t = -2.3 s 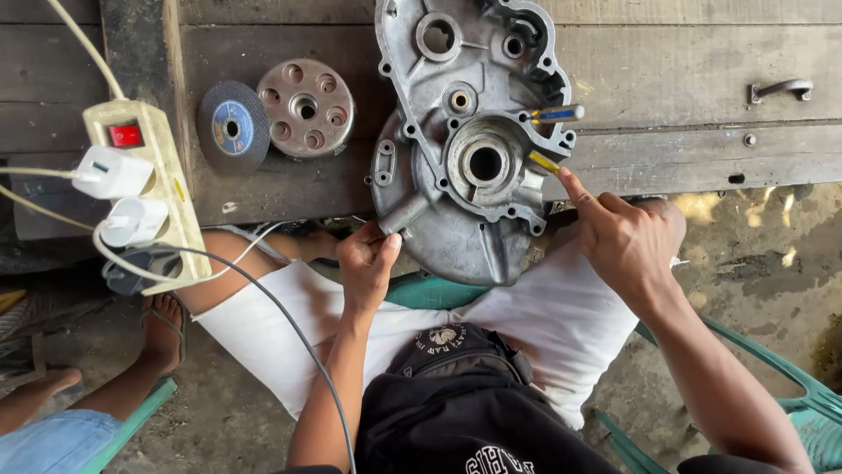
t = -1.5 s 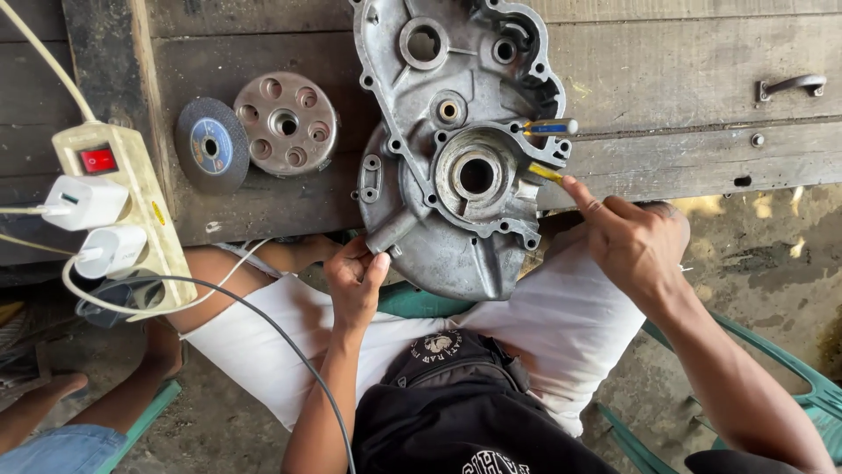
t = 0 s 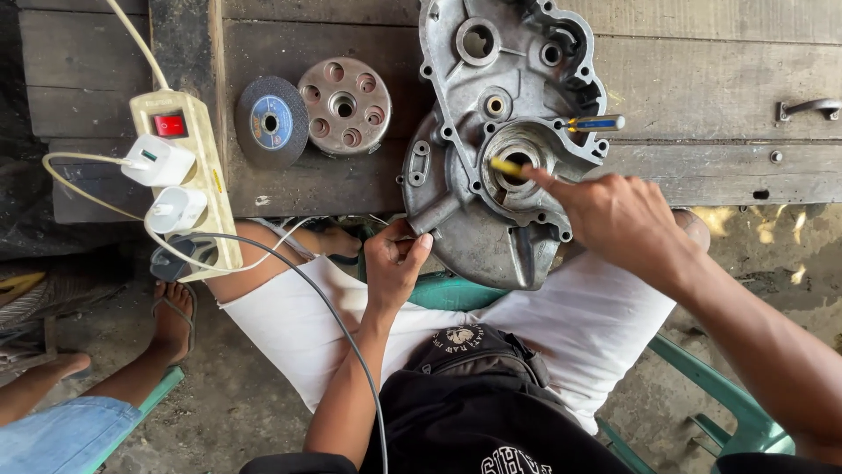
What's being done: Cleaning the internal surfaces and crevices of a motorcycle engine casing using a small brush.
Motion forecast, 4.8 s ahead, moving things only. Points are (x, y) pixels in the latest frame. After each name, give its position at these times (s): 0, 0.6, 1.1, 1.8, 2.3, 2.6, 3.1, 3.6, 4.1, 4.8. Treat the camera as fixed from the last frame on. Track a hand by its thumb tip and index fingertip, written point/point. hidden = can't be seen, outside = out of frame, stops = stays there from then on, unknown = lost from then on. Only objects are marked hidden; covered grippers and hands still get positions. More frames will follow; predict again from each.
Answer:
small yellow-handled brush: (517, 171) (529, 188) (623, 237) (611, 237) (590, 223) (568, 206) (528, 224) (550, 206) (556, 203) (541, 203)
left hand: (429, 235)/(429, 236) (428, 239)/(428, 240) (433, 247)/(432, 251) (439, 247)/(430, 240) (438, 244)/(429, 247) (429, 245)/(425, 247) (427, 249)/(423, 242) (419, 258)/(409, 239) (83, 377)/(33, 428) (438, 266)/(432, 275)
right hand: (570, 198)/(536, 180) (592, 210)/(545, 180) (630, 262)/(631, 229) (617, 258)/(618, 230) (615, 247)/(604, 216) (621, 209)/(581, 195) (632, 220)/(545, 212) (598, 212)/(561, 197) (597, 221)/(568, 195) (584, 215)/(557, 198)

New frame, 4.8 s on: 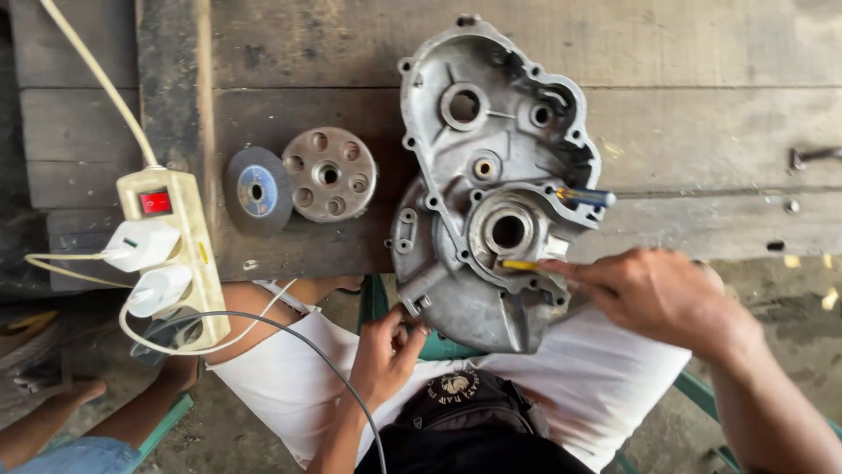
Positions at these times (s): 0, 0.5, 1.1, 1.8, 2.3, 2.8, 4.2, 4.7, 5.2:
small yellow-handled brush: (530, 266) (505, 259) (502, 233) (518, 226) (522, 209) (496, 236) (534, 255) (554, 219) (530, 213)
left hand: (426, 327)/(421, 334) (433, 318)/(416, 329) (430, 323)/(417, 331) (214, 428)/(223, 414) (437, 313)/(418, 325) (435, 305)/(425, 318) (433, 304)/(414, 324) (434, 303)/(416, 321) (435, 300)/(423, 317)
right hand: (575, 283)/(547, 260) (548, 273)/(514, 249) (550, 250)/(525, 237) (568, 243)/(537, 228) (571, 234)/(539, 211) (550, 256)/(513, 229) (598, 254)/(554, 247) (610, 242)/(576, 224) (566, 265)/(544, 227)

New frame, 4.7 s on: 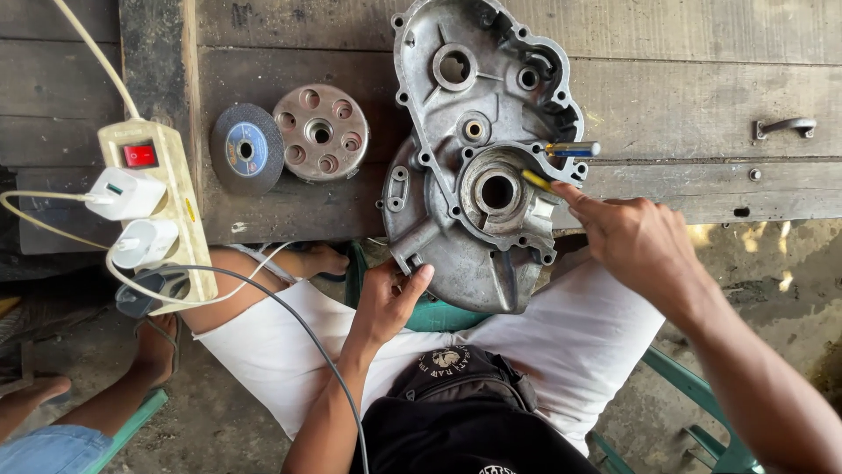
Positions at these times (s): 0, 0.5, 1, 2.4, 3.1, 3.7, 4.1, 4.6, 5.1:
small yellow-handled brush: (543, 183) (520, 178) (522, 180) (528, 188) (523, 186) (520, 199) (545, 206) (571, 250) (572, 265)
left hand: (428, 269)/(409, 288) (428, 266)/(416, 285) (428, 265)/(416, 286) (439, 286)/(420, 277) (454, 293)/(431, 301) stops
right hand: (596, 202)/(564, 189) (555, 226)/(534, 192) (558, 226)/(536, 196) (568, 233)/(541, 191) (562, 221)/(534, 192) (565, 235)/(534, 200) (571, 229)/(544, 195) (598, 271)/(568, 246) (593, 290)/(570, 248)

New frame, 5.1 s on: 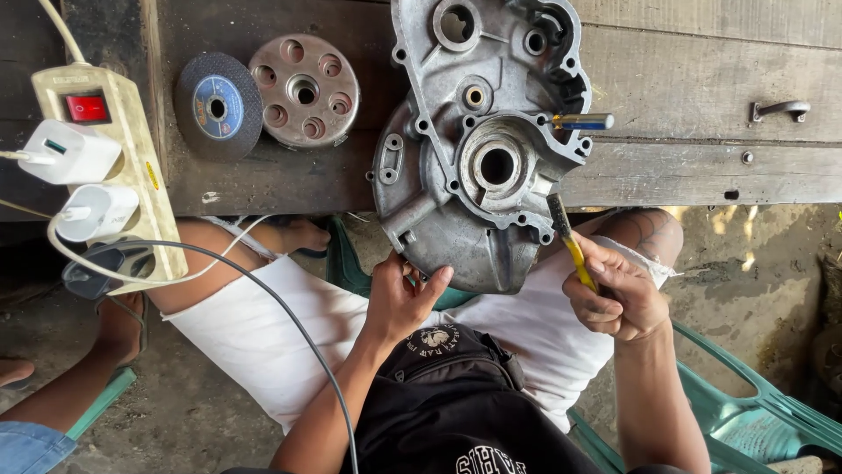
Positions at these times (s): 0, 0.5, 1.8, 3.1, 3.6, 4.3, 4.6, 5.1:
small yellow-handled brush: (572, 245) (535, 186) (512, 141) (536, 160) (534, 155) (516, 143) (511, 144) (526, 150)
left hand: (450, 271)/(425, 275) (448, 272)/(425, 270) (449, 274)/(432, 267) outside (396, 268)/(373, 261) (453, 256)/(418, 257) (456, 259)/(420, 256) (448, 256)/(422, 246)
right hand: (593, 270)/(572, 227) (564, 231)/(548, 196) (565, 184)/(527, 143) (577, 201)/(547, 159) (585, 205)/(549, 159) (566, 194)/(535, 161) (565, 193)/(532, 161) (553, 207)/(531, 163)

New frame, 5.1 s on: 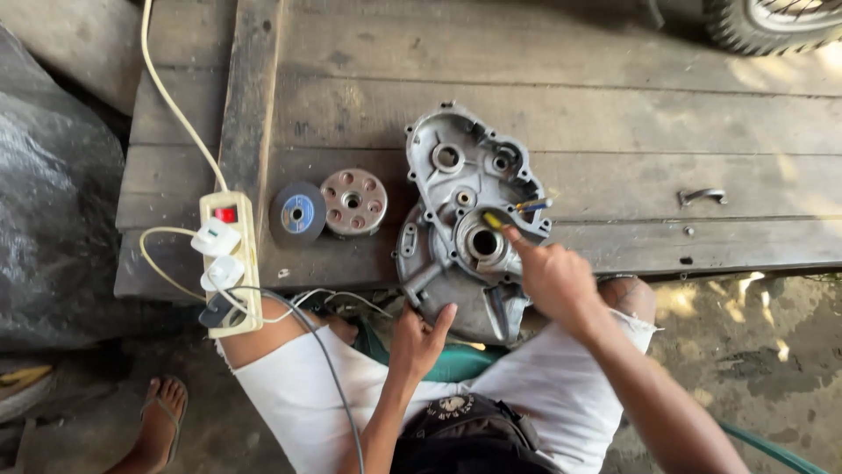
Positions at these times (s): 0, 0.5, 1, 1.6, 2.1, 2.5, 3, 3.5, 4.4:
small yellow-handled brush: (497, 225) (487, 232) (496, 224) (474, 242) (473, 245) (477, 230) (471, 247) (512, 231) (508, 229)
right hand: (522, 262)/(503, 235) (516, 264)/(493, 243) (523, 259)/(497, 242) (514, 260)/(490, 250) (514, 265)/(486, 252) (514, 252)/(488, 243) (512, 270)/(486, 256) (549, 264)/(522, 240) (547, 262)/(513, 234)

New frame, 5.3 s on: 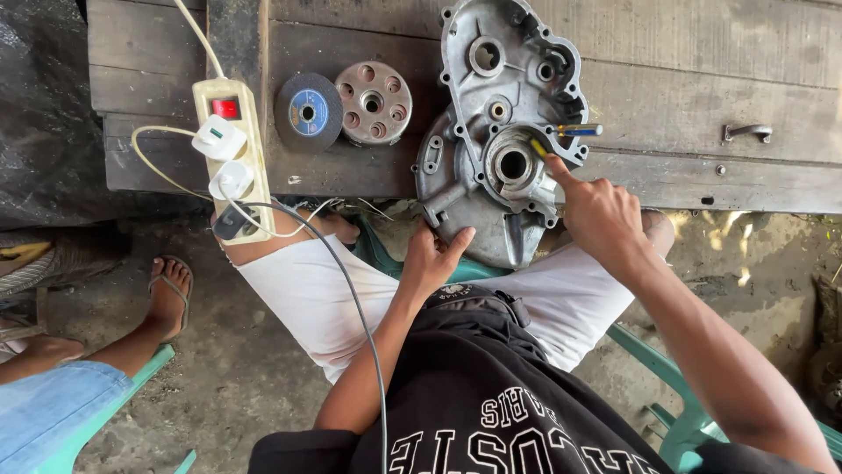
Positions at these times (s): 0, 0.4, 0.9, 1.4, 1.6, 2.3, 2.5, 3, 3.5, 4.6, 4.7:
small yellow-handled brush: (542, 153) (525, 146) (528, 144) (517, 146) (507, 165) (508, 162) (506, 188) (502, 171) (499, 177) (499, 164) (498, 174)
right hand: (575, 197)/(546, 163) (562, 193)/(534, 160) (550, 196)/(526, 161) (547, 182)/(524, 169) (546, 194)/(519, 177) (546, 192)/(518, 178) (548, 210)/(517, 196) (542, 199)/(513, 181) (532, 214)/(509, 196) (530, 185)/(507, 178) (531, 183)/(515, 186)

